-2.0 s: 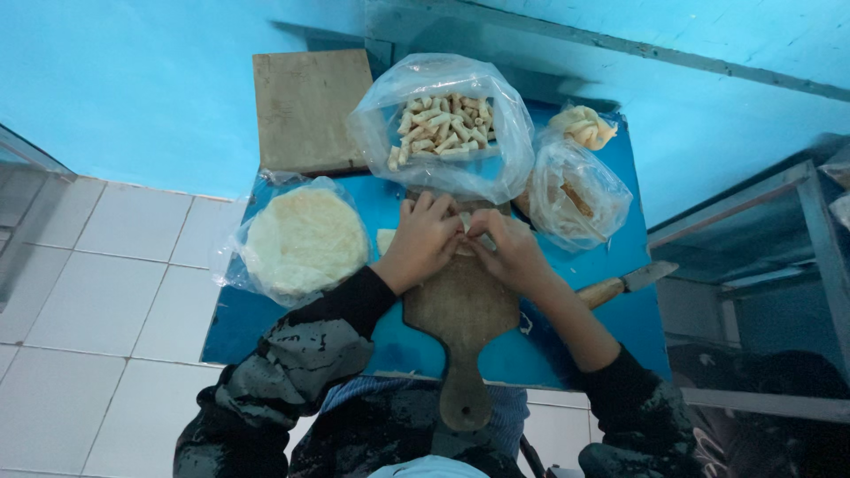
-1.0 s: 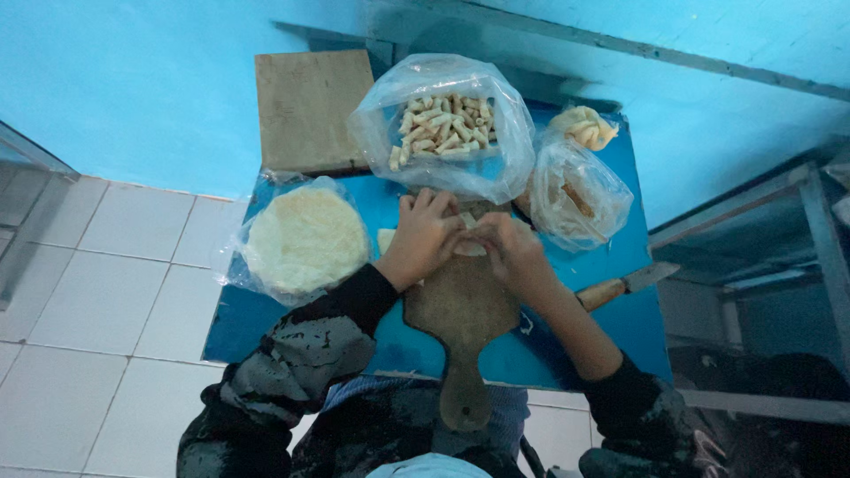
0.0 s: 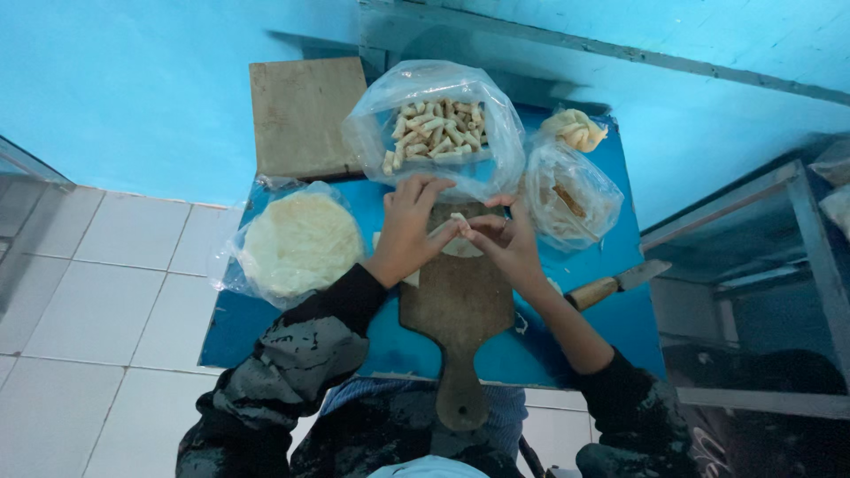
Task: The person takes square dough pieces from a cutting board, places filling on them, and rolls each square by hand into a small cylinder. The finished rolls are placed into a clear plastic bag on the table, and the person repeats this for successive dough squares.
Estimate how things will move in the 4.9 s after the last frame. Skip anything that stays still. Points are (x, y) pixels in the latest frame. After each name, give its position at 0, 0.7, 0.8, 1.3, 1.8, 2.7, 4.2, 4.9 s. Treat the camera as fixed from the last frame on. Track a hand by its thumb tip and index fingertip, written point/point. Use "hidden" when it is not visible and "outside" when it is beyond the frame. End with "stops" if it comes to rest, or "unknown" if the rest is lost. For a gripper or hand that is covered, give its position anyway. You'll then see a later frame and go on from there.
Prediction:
small rolled dough wrapper: (460, 222) (455, 295) (459, 206) hidden hidden hidden hidden hidden
small pale spoon: hidden hidden hidden (567, 201) (568, 197) (552, 215) (551, 217) hidden
left hand: (460, 224)/(452, 183) (427, 187)/(420, 163) (419, 181)/(412, 160) (440, 228)/(425, 211) (435, 240)/(425, 222) (427, 236)/(424, 228) (452, 239)/(452, 228) (457, 248)/(453, 242)
right hand: (469, 232)/(485, 204) (467, 298)/(449, 266) (489, 234)/(499, 198) (570, 221)/(595, 204) (574, 197)/(584, 179) (590, 212)/(597, 187) (592, 206)/(609, 190) (486, 250)/(492, 230)

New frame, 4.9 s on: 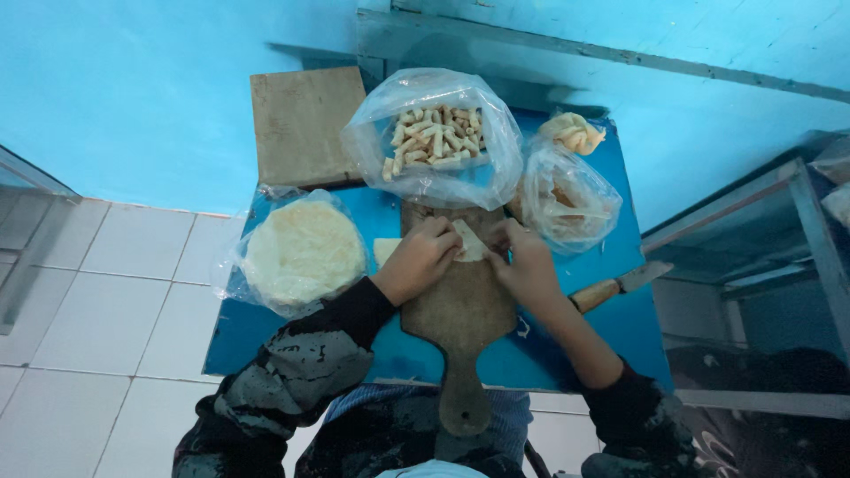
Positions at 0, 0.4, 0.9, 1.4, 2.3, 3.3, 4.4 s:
dough wrapper for a small roll: (466, 243) (466, 242) (466, 236) (463, 236) (463, 230) (460, 225) (456, 222)
left hand: (459, 253)/(454, 247) (461, 250)/(457, 244) (460, 246)/(462, 229) (455, 253)/(455, 244) (456, 242)/(457, 240) (453, 232)/(458, 230) (447, 214)/(453, 207)
right hand: (487, 254)/(493, 234) (482, 250)/(494, 220) (471, 247)/(484, 222) (473, 259)/(468, 233) (472, 244)/(474, 229) (470, 241)/(471, 229) (471, 241)/(461, 213)

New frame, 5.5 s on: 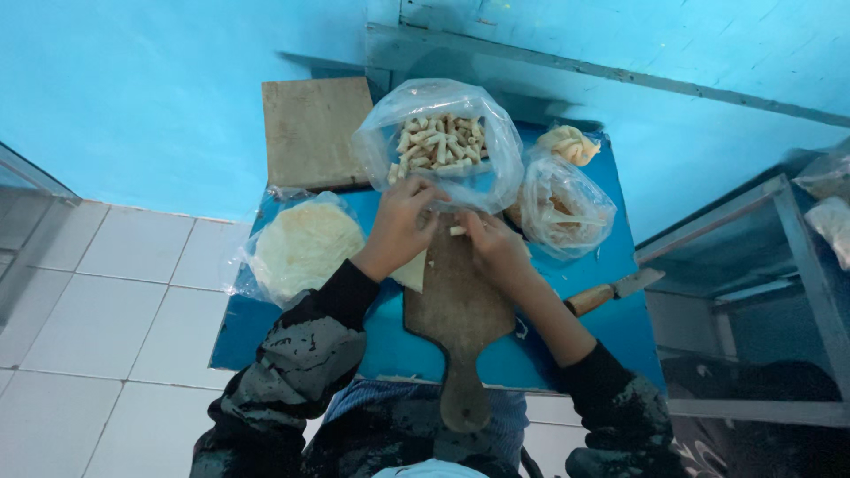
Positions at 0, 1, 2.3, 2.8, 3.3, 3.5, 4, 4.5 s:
stack of cut dough wrappers: (409, 271) (409, 271) (455, 231) (457, 235) (459, 237) (458, 239) (426, 210) (416, 200)
thin cut dough wrapper: hidden hidden hidden hidden hidden hidden (521, 215) (468, 246)
left hand: (435, 215)/(443, 200) (460, 234)/(460, 225) (452, 246)/(456, 227) (466, 258)/(461, 236) (467, 251)/(459, 238) (458, 237)/(453, 226) (406, 197)/(419, 190) (396, 193)/(408, 185)
right hand: (470, 234)/(459, 214) (465, 246)/(475, 229) (468, 247)/(486, 227) (474, 248)/(493, 218) (476, 246)/(494, 214) (483, 241)/(496, 212) (548, 214)/(568, 204) (481, 267)/(480, 230)

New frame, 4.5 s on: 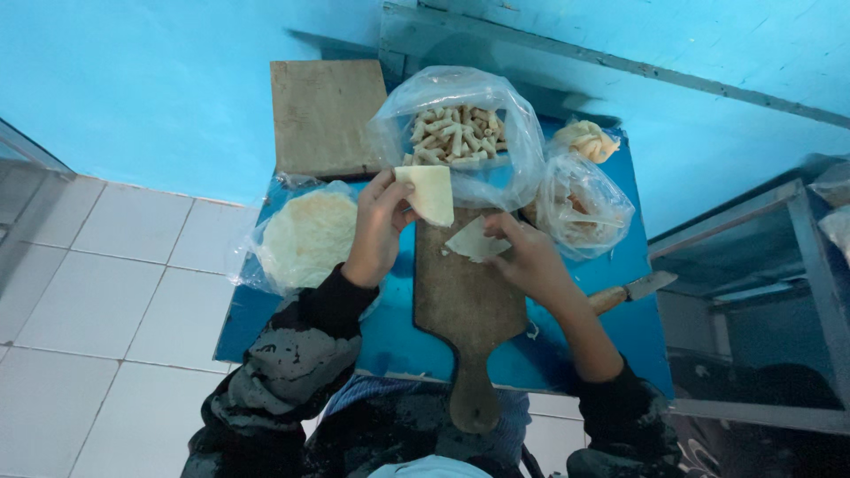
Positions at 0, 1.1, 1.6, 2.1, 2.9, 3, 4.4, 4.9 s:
stack of cut dough wrappers: (428, 193) (473, 238) (474, 238) (470, 240) (477, 235) (468, 238) (477, 234) (449, 216)
thin cut dough wrapper: hidden hidden hidden hidden hidden (489, 236) (484, 269) (484, 269)
left hand: (406, 184)/(419, 176) (467, 229)/(469, 228) (470, 229)/(466, 228) (470, 234)/(472, 227) (473, 238)/(468, 230) (468, 226)/(467, 225) (476, 237)/(473, 234) (427, 198)/(437, 200)
right hand: (488, 262)/(489, 225) (492, 237)/(507, 205) (502, 234)/(515, 207) (493, 236)/(503, 210) (492, 237)/(509, 208) (500, 234)/(513, 208) (477, 254)/(497, 222) (534, 230)/(550, 207)

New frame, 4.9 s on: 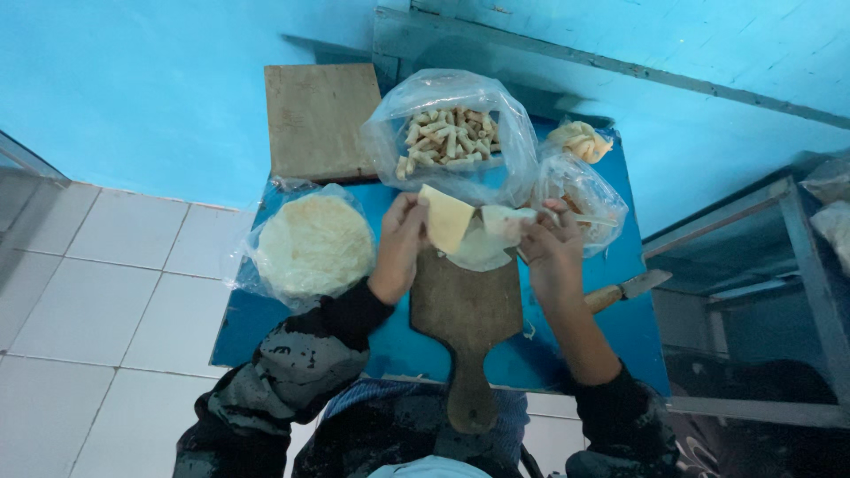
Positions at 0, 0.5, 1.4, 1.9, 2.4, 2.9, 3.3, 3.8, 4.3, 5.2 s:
stack of cut dough wrappers: (445, 218) (428, 204) (434, 211) (434, 211) (475, 238) (441, 216) (431, 208) (431, 208) (481, 248) (478, 249)
thin cut dough wrapper: (507, 223) (471, 252) (475, 252) stops
thin cut dough wrapper: hidden hidden hidden hidden hidden (509, 227) (476, 253) (476, 280) stops
left hand: (422, 200)/(433, 202) (404, 192)/(412, 192) (412, 193)/(423, 195) (412, 194)/(422, 194) (465, 247)/(471, 247) (414, 201)/(424, 199) (403, 193)/(416, 192) (403, 194)/(416, 193) (475, 258)/(478, 256) (477, 265)/(471, 254)
right hand: (529, 230)/(545, 207) (475, 289)/(475, 248) (494, 262)/(494, 236) (499, 258)/(499, 238) (473, 257)/(503, 233) (535, 228)/(554, 208) (483, 286)/(480, 260) (473, 301)/(469, 275) (476, 272)/(502, 244) (492, 260)/(512, 231)

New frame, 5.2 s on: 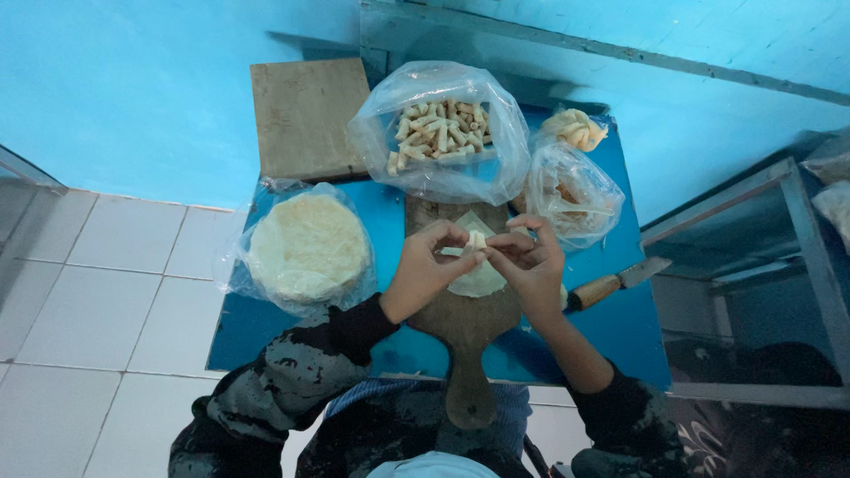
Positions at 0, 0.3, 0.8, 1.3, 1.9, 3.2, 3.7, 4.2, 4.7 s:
stack of cut dough wrappers: (475, 243) (458, 235) (425, 204) (425, 203) (489, 282) (421, 295) (416, 303) (472, 339) (471, 327)
thin cut dough wrapper: hidden (493, 236) (545, 231) (482, 287) hidden (477, 292) stops
thin cut dough wrapper: hidden hidden hidden hidden hidden (534, 295) (476, 313) (477, 304) (477, 304)
left hand: (475, 259)/(468, 248) (447, 225)/(451, 223) (398, 194)/(407, 191) (401, 192)/(410, 190) (481, 285)/(484, 274) (391, 288)/(401, 281) (385, 301)/(392, 291) (478, 337)/(461, 300) (457, 323)/(455, 292)
right hand: (490, 253)/(509, 223) (516, 238)/(529, 211) (558, 244)/(565, 231) (479, 309)/(482, 301) (484, 306)/(515, 289) (544, 306)/(563, 301) (477, 335)/(493, 311) (479, 339)/(501, 299) (486, 332)/(510, 290)

